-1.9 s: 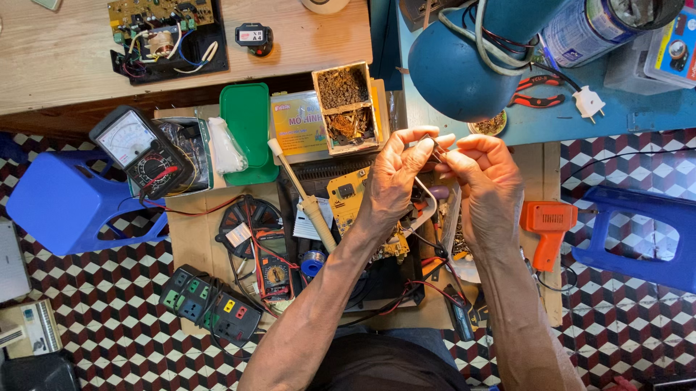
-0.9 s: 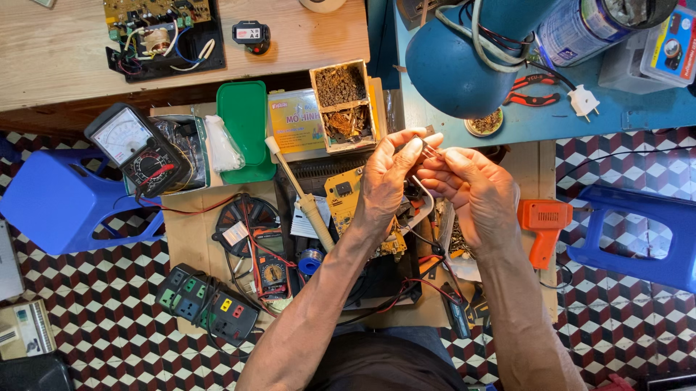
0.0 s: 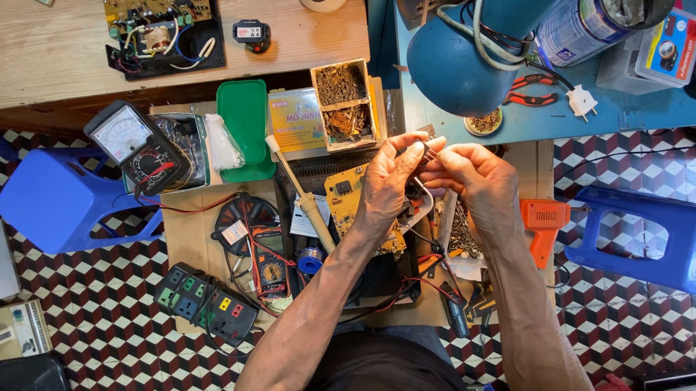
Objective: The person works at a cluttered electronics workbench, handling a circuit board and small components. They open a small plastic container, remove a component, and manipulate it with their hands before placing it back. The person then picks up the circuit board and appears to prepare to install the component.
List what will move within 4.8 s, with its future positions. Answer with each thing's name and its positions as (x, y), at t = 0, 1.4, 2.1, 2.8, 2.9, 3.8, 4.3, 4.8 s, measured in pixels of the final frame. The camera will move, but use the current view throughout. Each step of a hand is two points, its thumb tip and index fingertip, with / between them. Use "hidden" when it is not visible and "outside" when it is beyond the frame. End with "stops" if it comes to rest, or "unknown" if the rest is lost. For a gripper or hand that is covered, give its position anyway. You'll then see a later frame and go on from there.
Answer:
small black transistor with metal legs: (428, 152) (430, 163) (430, 166) (435, 127) (439, 114) (446, 110) stops
left hand: (414, 148)/(423, 139) (420, 156)/(431, 152) (420, 160)/(431, 156) (364, 168)/(362, 156) (339, 156)/(336, 148) (330, 140)/(326, 136) (353, 137)/(355, 132) (353, 133)/(352, 133)
right hand: (454, 152)/(441, 153) (446, 163)/(437, 161) (453, 163)/(437, 163) (449, 126)/(445, 130) (452, 110)/(450, 113) (450, 158)/(444, 165) (417, 186)/(421, 169) (413, 188)/(414, 175)

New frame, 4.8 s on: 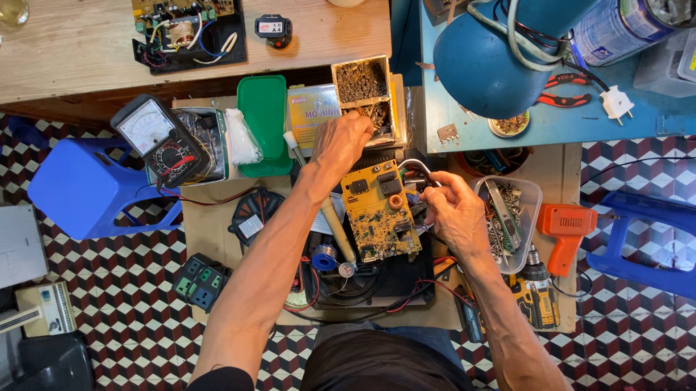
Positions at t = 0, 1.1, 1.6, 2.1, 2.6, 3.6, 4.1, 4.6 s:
left hand: (369, 132)/(368, 132) (433, 156)/(438, 153) (433, 157)/(433, 154) (435, 153)/(432, 155) (385, 190)/(388, 192) (411, 184)/(420, 177) (450, 171)/(454, 172) (473, 102)/(476, 86)
right hand: (429, 190)/(430, 177) (458, 143)/(450, 142) (453, 148)/(447, 147) (450, 148)/(445, 150) (433, 151)/(428, 149) (439, 184)/(429, 176) (482, 171)/(472, 166) (523, 184)/(514, 179)

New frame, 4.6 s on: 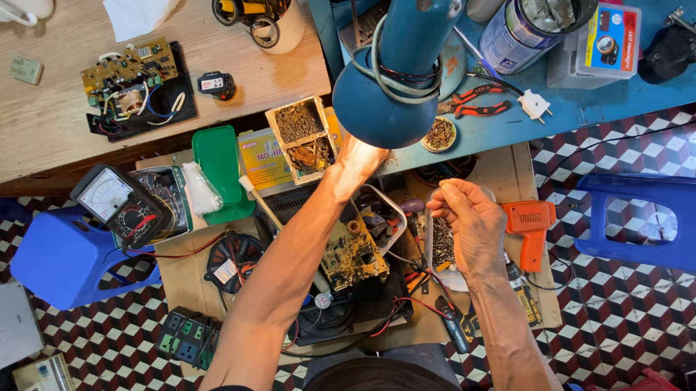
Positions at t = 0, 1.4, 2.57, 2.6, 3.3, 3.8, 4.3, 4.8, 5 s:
left hand: (399, 119)/(398, 104) (362, 165)/(367, 147) (361, 164)/(364, 146) (360, 164)/(364, 146) (358, 163)/(363, 146) (359, 163)/(362, 146) (359, 163)/(363, 146) (362, 164)/(368, 148) (360, 166)/(369, 150)
right hand: (450, 189)/(444, 184) (397, 163)/(401, 145) (399, 165)/(407, 143) (398, 165)/(407, 143) (396, 163)/(403, 143) (395, 163)/(403, 144) (394, 163)/(402, 144) (395, 164)/(404, 144) (403, 165)/(403, 156)

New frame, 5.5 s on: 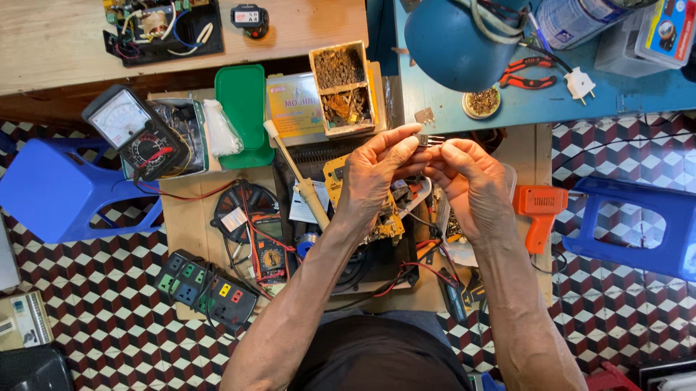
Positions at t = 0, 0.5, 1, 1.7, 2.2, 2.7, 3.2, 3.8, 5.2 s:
small black transistor with metal legs: (426, 141) (418, 203) (425, 247) (450, 281) (437, 273) (408, 272) (397, 248) (387, 231) (384, 243)
left hand: (407, 143)/(417, 130) (400, 208)/(412, 191) (416, 263)/(421, 237) (437, 291)/(446, 265) (415, 283)/(432, 255) (405, 284)/(400, 251) (386, 252)/(390, 235) (370, 232)/(383, 218) (375, 236)/(372, 232)
right hand: (454, 151)/(447, 147) (447, 214)/(439, 209) (455, 253)/(448, 243) (476, 285)/(466, 272) (470, 278)/(462, 271) (430, 284)/(422, 276) (414, 262)/(406, 256) (404, 244)/(398, 242) (397, 252)/(393, 245)

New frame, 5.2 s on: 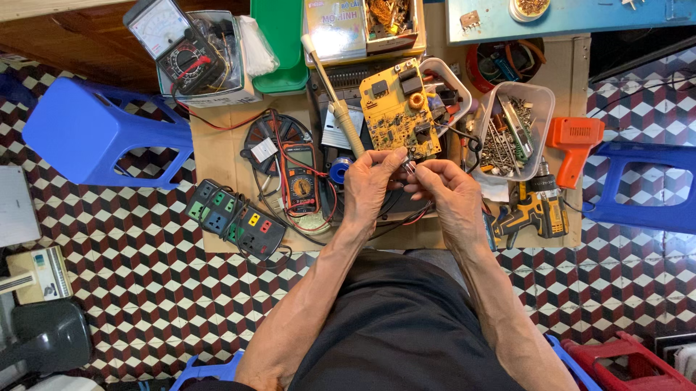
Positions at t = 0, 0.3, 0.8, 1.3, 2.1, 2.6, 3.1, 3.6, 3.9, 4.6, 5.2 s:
small black transistor with metal legs: (409, 164) (413, 159) (438, 85) (449, 40) (452, 40) (454, 50) (451, 57) (452, 104) (451, 114) (450, 116) (447, 111)
left hand: (400, 153)/(396, 157) (404, 149)/(404, 150) (420, 83)/(428, 87) (438, 30)/(444, 34) (442, 28)/(447, 36) (444, 36)/(448, 46) (438, 39)/(445, 57) (443, 90)/(447, 98) (443, 101)/(448, 108) (443, 104)/(448, 110) (438, 97)/(443, 108)
right hand: (423, 170)/(417, 167) (423, 162)/(420, 161) (458, 100)/(451, 102) (472, 49)/(462, 51) (476, 48)/(465, 50) (477, 55)/(464, 57) (471, 66)/(462, 66) (467, 109)/(461, 109) (465, 117)/(458, 119) (462, 115)/(455, 117) (459, 110)/(451, 114)

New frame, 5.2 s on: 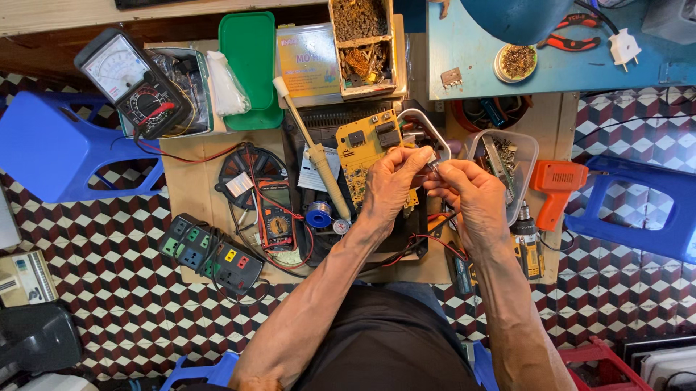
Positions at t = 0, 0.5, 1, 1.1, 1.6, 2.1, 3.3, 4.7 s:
small black transistor with metal legs: (434, 164) (435, 164) (431, 153) (430, 153) (439, 152) (415, 105) (439, 124) (442, 128)
left hand: (425, 152)/(431, 157) (426, 151)/(433, 156) (419, 142)/(428, 147) (420, 142)/(428, 149) (428, 146)/(434, 149) (403, 92)/(409, 100) (425, 117)/(432, 126) (432, 118)/(438, 128)
right hand: (447, 166)/(439, 165) (445, 163)/(438, 164) (452, 158)/(439, 158) (447, 160)/(438, 158) (440, 156)/(434, 157) (466, 150)/(455, 146) (451, 140)/(439, 137) (450, 141)/(440, 142)

